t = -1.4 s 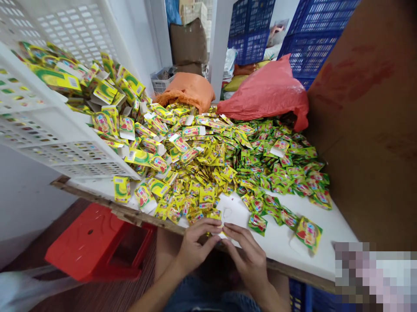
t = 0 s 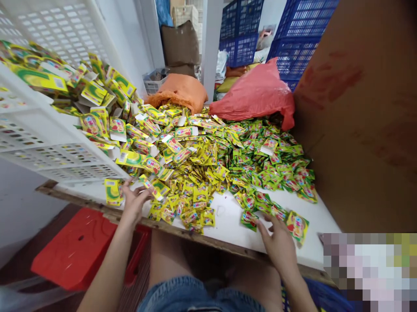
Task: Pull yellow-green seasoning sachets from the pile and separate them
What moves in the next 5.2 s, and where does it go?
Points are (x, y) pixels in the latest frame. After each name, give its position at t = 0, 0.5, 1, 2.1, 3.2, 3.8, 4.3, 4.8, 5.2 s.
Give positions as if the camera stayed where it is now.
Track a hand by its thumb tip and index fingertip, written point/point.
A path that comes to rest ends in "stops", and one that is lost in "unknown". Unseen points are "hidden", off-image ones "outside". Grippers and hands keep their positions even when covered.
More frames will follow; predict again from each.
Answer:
small yellow-green carton: (143, 187) (177, 215) (184, 219) (206, 231) (206, 237) (207, 230) (206, 231) (206, 234) (208, 234)
green and yellow seasoning sachets: (250, 220) (216, 221) (205, 220) (218, 206) (216, 223) hidden hidden hidden hidden
left hand: (154, 189)/(136, 180) (172, 215)/(172, 211) (179, 220)/(187, 212) (212, 239)/(212, 230) (214, 236)/(218, 225) (214, 228)/(215, 213) (204, 226)/(205, 220) (205, 228)/(207, 225) (203, 234)/(206, 230)
right hand: (255, 221)/(260, 217) (216, 222)/(218, 222) (210, 224)/(207, 214) (213, 207)/(221, 208) (212, 223)/(215, 221) (217, 229)/(212, 226) (218, 229)/(214, 219) (214, 233)/(210, 226) (215, 236)/(208, 230)

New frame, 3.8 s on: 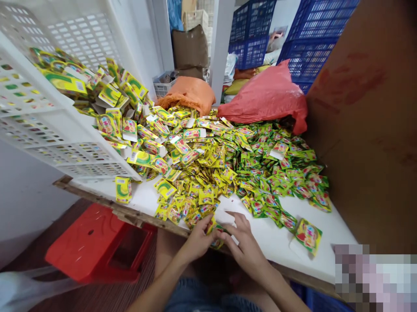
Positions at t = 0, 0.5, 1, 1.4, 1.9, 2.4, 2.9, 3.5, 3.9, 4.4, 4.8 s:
small yellow-green carton: (308, 236) (308, 236) (308, 236) (308, 236) (310, 238) (250, 246) (215, 226) (216, 223) (217, 226) (231, 243) (229, 248)
green and yellow seasoning sachets: hidden hidden hidden hidden hidden hidden (243, 207) (275, 212) (269, 242) (264, 226) (238, 229)
left hand: (223, 231)/(223, 215) (212, 228)/(213, 222) (213, 230)/(215, 227) (211, 236)/(214, 232) (222, 235)/(223, 223) (244, 255)/(241, 222) (221, 232)/(220, 220) (225, 232)/(224, 229) (228, 232)/(227, 229) (249, 258)/(241, 242) (245, 259)/(238, 233)
right hand: (225, 232)/(219, 229) (226, 232)/(222, 221) (223, 235)/(219, 228) (223, 239)/(216, 232) (311, 253)/(315, 235) (264, 240)/(257, 250) (255, 204)/(252, 203) (275, 210)/(273, 207) (271, 233)/(269, 228) (262, 229)/(260, 225) (246, 230)/(240, 230)

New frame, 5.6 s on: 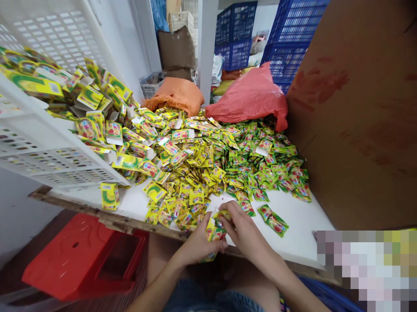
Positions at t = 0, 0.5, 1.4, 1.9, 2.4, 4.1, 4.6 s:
small yellow-green carton: (214, 236) (213, 231) (209, 230) (208, 230) (208, 227) hidden hidden
small yellow-green carton: (155, 192) (155, 192) (155, 192) (155, 192) (155, 192) (155, 200) (176, 212)
green and yellow seasoning sachets: hidden hidden hidden hidden hidden (244, 202) (241, 226)
left hand: (228, 246)/(219, 217) (225, 239)/(227, 211) (207, 226)/(209, 220) (209, 226)/(214, 223) (206, 223)/(210, 222) (165, 196)/(163, 195) (183, 209)/(181, 202)
right hand: (224, 218)/(218, 216) (224, 222)/(219, 219) (221, 230)/(216, 221) (217, 230)/(213, 225) (218, 229)/(213, 225) (244, 208)/(246, 196) (241, 225)/(244, 227)

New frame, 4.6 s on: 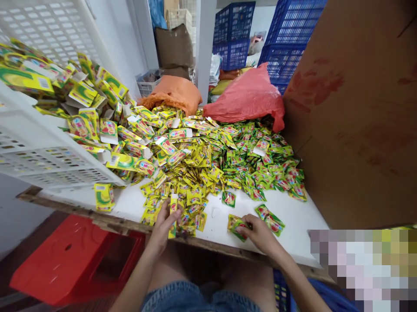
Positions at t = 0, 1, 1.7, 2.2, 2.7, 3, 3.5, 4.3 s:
small yellow-green carton: (173, 213) (213, 241) (204, 232) (220, 245) (219, 240) (219, 234) (214, 229) (215, 234)
green and yellow seasoning sachets: (238, 227) (233, 220) (245, 240) (247, 237) (240, 224) (226, 226) hidden hidden
left hand: (180, 211)/(178, 203) (227, 240)/(225, 225) (217, 225)/(215, 219) (230, 248)/(230, 230) (232, 236)/(229, 223) (232, 249)/(228, 225) (228, 240)/(224, 226) (212, 235)/(215, 227)
right hand: (238, 226)/(242, 228) (235, 218)/(234, 209) (252, 246)/(246, 221) (243, 238)/(244, 240) (239, 219)/(241, 215) (230, 225)/(224, 227) (221, 231)/(216, 228) (226, 238)/(220, 227)

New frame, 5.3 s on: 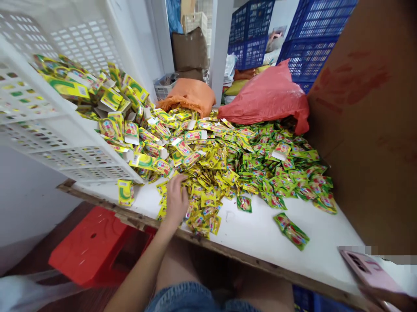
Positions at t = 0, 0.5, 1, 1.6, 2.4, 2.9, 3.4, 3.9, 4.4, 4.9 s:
small yellow-green carton: (168, 178) (182, 178) (180, 181) (184, 205) (207, 236) (215, 238) (215, 235) (215, 240) (213, 232) (217, 243)
green and yellow seasoning sachets: (283, 223) (284, 224) (248, 215) (209, 204) (221, 220) (231, 213) (251, 219) (234, 224) (254, 210) (226, 209)
left hand: (184, 192)/(188, 179) (177, 185)/(184, 173) (183, 186)/(182, 183) (189, 210)/(188, 206) (217, 224)/(219, 225) (223, 223)/(224, 223) (220, 228)/(224, 219) (224, 237)/(226, 226) (228, 234)/(228, 227) (233, 250)/(229, 238)

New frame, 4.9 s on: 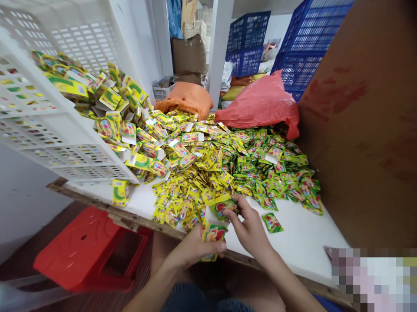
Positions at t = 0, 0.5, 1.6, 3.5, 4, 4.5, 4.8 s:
small yellow-green carton: (213, 239) (216, 230) (215, 233) hidden hidden hidden hidden
small yellow-green carton: (159, 169) (159, 169) (159, 169) (159, 169) (168, 171) (177, 209) (182, 214)
green and yellow seasoning sachets: (222, 207) (225, 217) hidden hidden hidden hidden hidden
green seasoning sachet: (238, 204) (238, 204) (238, 204) (238, 204) (238, 204) (217, 210) (210, 213)
left hand: (227, 247)/(224, 236) (229, 247)/(224, 241) (213, 235)/(212, 224) (170, 187)/(172, 172) (169, 176)/(171, 166) (183, 209)/(184, 202) (195, 223)/(189, 212)
right hand: (227, 209)/(227, 202) (227, 219)/(225, 217) (227, 235)/(220, 228) unknown

